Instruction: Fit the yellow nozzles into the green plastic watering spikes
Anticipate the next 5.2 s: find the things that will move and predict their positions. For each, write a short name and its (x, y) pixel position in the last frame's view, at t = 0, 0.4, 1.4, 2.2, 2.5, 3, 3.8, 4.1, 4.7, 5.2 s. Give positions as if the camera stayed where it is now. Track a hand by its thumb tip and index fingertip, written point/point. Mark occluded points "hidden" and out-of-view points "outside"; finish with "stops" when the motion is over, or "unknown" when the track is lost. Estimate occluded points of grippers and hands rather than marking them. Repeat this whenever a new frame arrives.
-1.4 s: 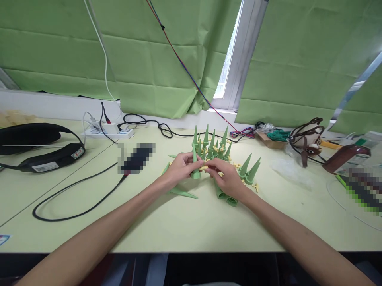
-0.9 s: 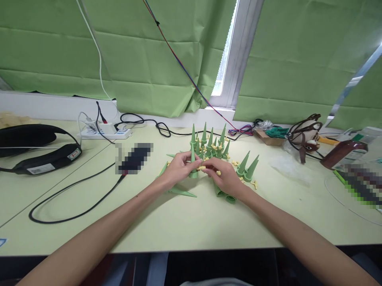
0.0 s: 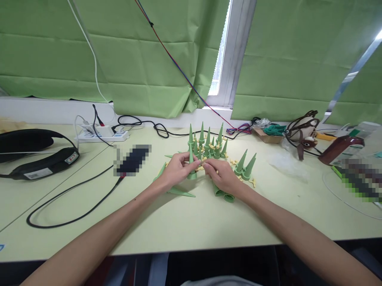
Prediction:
right hand: (203, 164)/(202, 172) (201, 172)/(198, 169) stops

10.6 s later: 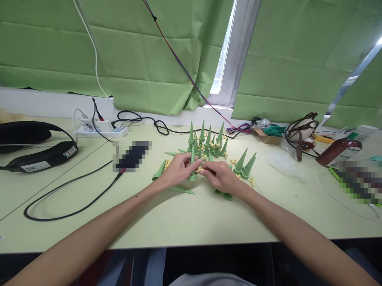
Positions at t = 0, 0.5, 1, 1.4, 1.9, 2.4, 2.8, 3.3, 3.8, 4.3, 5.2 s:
green plastic watering spike: (192, 165) (192, 166) (193, 169) (196, 169) (198, 173) (198, 173) (198, 173) (197, 172) (198, 166) (199, 161) (199, 158)
small yellow nozzle: (199, 171) (200, 171) (200, 170) (200, 174) (200, 180) (200, 180) (200, 180) (200, 178) hidden hidden hidden
left hand: (203, 160)/(197, 168) (204, 161)/(197, 170) (201, 152)/(196, 167) (202, 154)/(202, 169) (206, 159)/(204, 174) (205, 159)/(202, 173) (205, 159)/(202, 173) (203, 158)/(201, 170) (204, 161)/(199, 173) (200, 159)/(205, 162) (192, 166)/(191, 165)
right hand: (201, 171)/(207, 177) (201, 172)/(206, 178) (201, 172)/(205, 175) (198, 178)/(206, 180) (201, 182)/(206, 183) (201, 182)/(206, 183) (201, 182)/(205, 183) (196, 182)/(205, 182) (201, 171)/(209, 174) (207, 162)/(211, 167) (206, 160)/(211, 166)

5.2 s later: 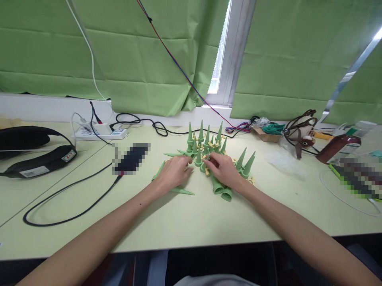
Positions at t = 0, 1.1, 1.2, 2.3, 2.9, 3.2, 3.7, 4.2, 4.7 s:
green plastic watering spike: (176, 155) (180, 158) (180, 158) (184, 155) (196, 160) (197, 161) (195, 155) (197, 157) (194, 164)
left hand: (191, 167)/(191, 165) (184, 162)/(183, 156) (184, 163)/(183, 157) (189, 158)/(185, 155) (199, 164)/(197, 159) (200, 166)/(199, 159) (198, 156)/(194, 146) (199, 154)/(197, 157) (198, 159)/(190, 167)
right hand: (205, 160)/(210, 166) (205, 160)/(205, 160) (205, 160)/(205, 159) (210, 155)/(211, 157) (205, 161)/(202, 153) (205, 163)/(199, 155) (212, 153)/(207, 156) (211, 152)/(213, 171) (210, 154)/(211, 170)

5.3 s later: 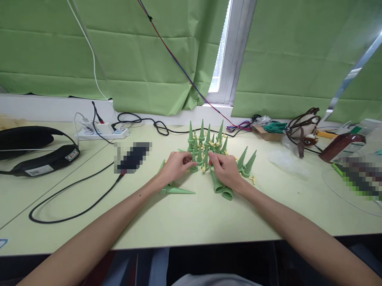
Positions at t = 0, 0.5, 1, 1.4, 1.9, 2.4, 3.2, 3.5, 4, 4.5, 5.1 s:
left hand: (199, 163)/(191, 166) (193, 150)/(192, 162) (187, 162)/(188, 163) (186, 164)/(189, 165) (187, 158)/(191, 157) (191, 145)/(189, 147) (206, 162)/(200, 160) (206, 162)/(201, 159) (204, 160)/(201, 162) (202, 156)/(204, 160) (204, 157)/(201, 159)
right hand: (210, 153)/(212, 168) (210, 154)/(212, 169) (209, 155)/(211, 170) (209, 155)/(211, 170) (208, 155)/(211, 170) (204, 164)/(204, 162) (201, 170)/(201, 163) (200, 170)/(200, 165) (201, 168)/(201, 169) stops

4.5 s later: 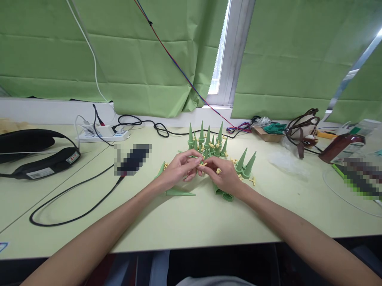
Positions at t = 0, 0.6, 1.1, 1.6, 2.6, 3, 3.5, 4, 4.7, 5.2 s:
green plastic watering spike: (194, 166) (194, 166) (194, 166) (194, 165) (196, 161) (196, 161) (197, 161) (198, 163) (200, 161) (204, 172)
small yellow nozzle: (202, 164) (203, 165) (204, 159) (204, 161) (203, 161) (203, 160) (203, 160) (205, 161) (208, 158) (207, 159)
left hand: (202, 158)/(203, 162) (203, 159)/(201, 161) (198, 161)/(195, 156) (197, 164)/(190, 167) (200, 158)/(193, 163) (202, 159)/(194, 163) (202, 160)/(196, 162) (202, 165)/(200, 164) (191, 151)/(194, 162) (203, 158)/(198, 169)
right hand: (201, 168)/(202, 170) (201, 167)/(204, 169) (206, 161)/(208, 162) (205, 162)/(205, 165) (205, 163)/(205, 167) (204, 163)/(204, 167) (205, 162)/(205, 169) (205, 162)/(207, 170) (211, 157)/(209, 162) (210, 158)/(208, 163)

